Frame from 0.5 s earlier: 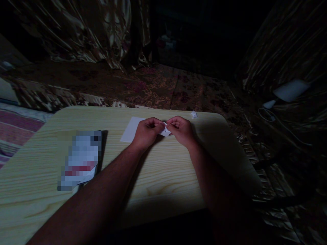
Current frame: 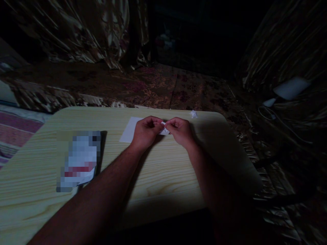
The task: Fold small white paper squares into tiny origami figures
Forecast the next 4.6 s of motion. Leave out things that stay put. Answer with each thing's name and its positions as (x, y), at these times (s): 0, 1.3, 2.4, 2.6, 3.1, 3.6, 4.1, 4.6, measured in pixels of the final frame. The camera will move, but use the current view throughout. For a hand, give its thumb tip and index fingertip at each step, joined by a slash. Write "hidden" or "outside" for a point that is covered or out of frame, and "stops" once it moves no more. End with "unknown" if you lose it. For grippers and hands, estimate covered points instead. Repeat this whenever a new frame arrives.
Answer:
folded white origami paper: (165, 129) (165, 131) (165, 131) (165, 131) (165, 131) (164, 127) (169, 123) (170, 123)

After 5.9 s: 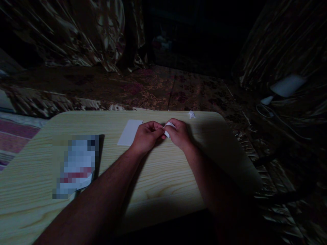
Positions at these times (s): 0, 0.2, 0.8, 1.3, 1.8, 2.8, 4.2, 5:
folded white origami paper: (169, 127) (166, 129) (166, 127) (166, 126) (167, 127) (166, 130) (159, 124) (158, 124)

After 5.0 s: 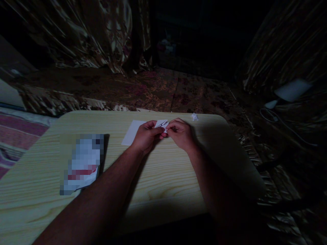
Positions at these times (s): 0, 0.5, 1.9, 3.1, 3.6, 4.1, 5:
left hand: (166, 129)/(164, 126) (164, 127)/(161, 121) (165, 130)/(162, 123) (164, 127)/(159, 121) (164, 128)/(159, 120) (164, 128)/(162, 128) (168, 131)/(168, 133)

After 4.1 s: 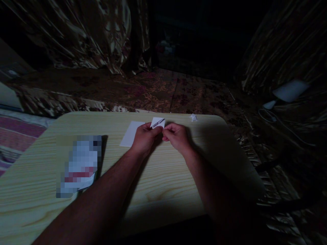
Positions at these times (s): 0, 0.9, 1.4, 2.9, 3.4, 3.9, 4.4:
folded white origami paper: (158, 123) (162, 126) (164, 125) (163, 124) (164, 125) (166, 126) (164, 131)
left hand: (163, 129)/(161, 129) (167, 132)/(167, 134) (168, 132)/(168, 134) (168, 133)/(166, 134) (168, 134)/(166, 136) (169, 135)/(166, 137) (159, 125)/(161, 126)

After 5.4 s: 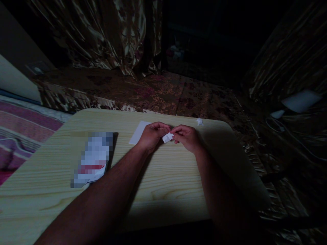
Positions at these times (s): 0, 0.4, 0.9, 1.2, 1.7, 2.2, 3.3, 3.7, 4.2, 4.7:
folded white origami paper: (168, 137) (171, 136) (172, 135) (173, 136) (173, 136) (174, 136) (174, 133) stops
left hand: (171, 130)/(169, 128) (172, 134)/(171, 128) (173, 135)/(171, 129) (175, 136)/(172, 130) (176, 135)/(172, 130) (175, 136)/(172, 131) (170, 128)/(169, 129) stops

